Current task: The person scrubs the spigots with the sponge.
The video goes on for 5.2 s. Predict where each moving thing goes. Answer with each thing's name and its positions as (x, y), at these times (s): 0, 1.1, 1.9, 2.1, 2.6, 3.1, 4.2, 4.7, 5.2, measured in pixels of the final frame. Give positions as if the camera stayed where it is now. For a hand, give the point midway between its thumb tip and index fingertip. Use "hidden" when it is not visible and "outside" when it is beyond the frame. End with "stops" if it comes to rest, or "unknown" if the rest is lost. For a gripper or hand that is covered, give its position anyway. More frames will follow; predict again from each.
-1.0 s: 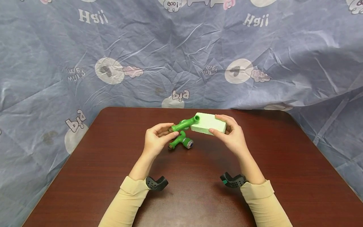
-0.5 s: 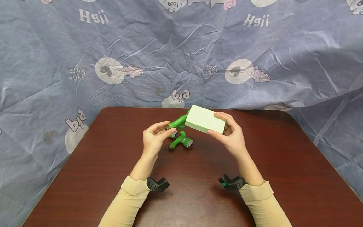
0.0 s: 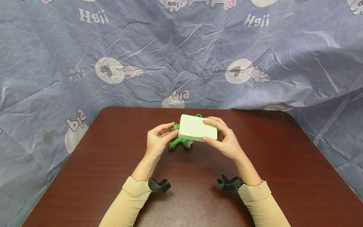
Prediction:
green spigot: (178, 127) (182, 120) (183, 122) (184, 121) (181, 118) (183, 119) (185, 120) (185, 120) (178, 127)
pale green sponge: (198, 128) (205, 123) (214, 114) (218, 113) (203, 121) (208, 119) (209, 119) (212, 117) (199, 122)
left hand: (180, 128) (175, 124) (177, 125) (176, 124) (171, 121) (173, 122) (175, 124) (175, 125) (181, 127)
right hand: (208, 131) (215, 127) (223, 119) (226, 117) (214, 124) (216, 121) (219, 120) (222, 120) (209, 127)

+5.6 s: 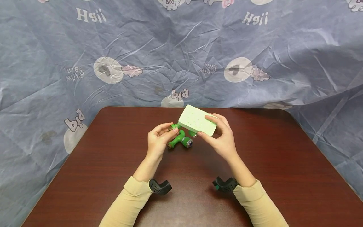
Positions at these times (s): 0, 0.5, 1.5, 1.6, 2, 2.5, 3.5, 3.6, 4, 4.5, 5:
green spigot: (177, 126) (177, 126) (184, 120) (184, 120) (176, 118) (184, 119) (184, 118) (183, 117) (183, 117) (183, 119) (179, 123)
pale green sponge: (197, 121) (197, 120) (212, 113) (208, 115) (196, 124) (215, 112) (210, 114) (207, 117) (207, 118) (206, 119) (203, 120)
left hand: (179, 127) (179, 127) (175, 125) (175, 124) (173, 123) (175, 124) (174, 124) (173, 123) (175, 127) (179, 129) (182, 129)
right hand: (208, 125) (208, 125) (220, 118) (217, 120) (206, 128) (225, 115) (219, 119) (218, 121) (218, 122) (215, 123) (213, 123)

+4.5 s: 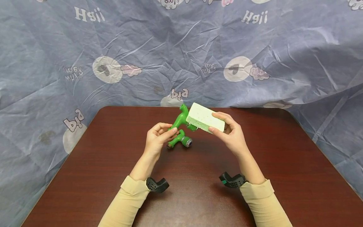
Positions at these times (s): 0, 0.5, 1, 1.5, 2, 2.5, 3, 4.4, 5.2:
green spigot: (182, 119) (178, 123) (183, 128) (186, 131) (182, 124) (175, 120) (171, 119) (163, 118) (146, 123)
pale green sponge: (205, 119) (202, 120) (198, 118) (199, 119) (206, 121) (203, 122) (205, 119) (208, 116) (212, 119)
left hand: (179, 129) (181, 129) (185, 133) (188, 135) (182, 130) (175, 125) (172, 122) (163, 120) (146, 123)

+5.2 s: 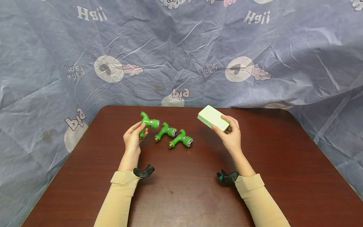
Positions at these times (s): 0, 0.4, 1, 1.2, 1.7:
pale green sponge: (213, 119) (215, 124) (214, 128) (214, 128) hidden
right hand: (222, 121) (222, 126) (222, 129) (222, 130) unknown

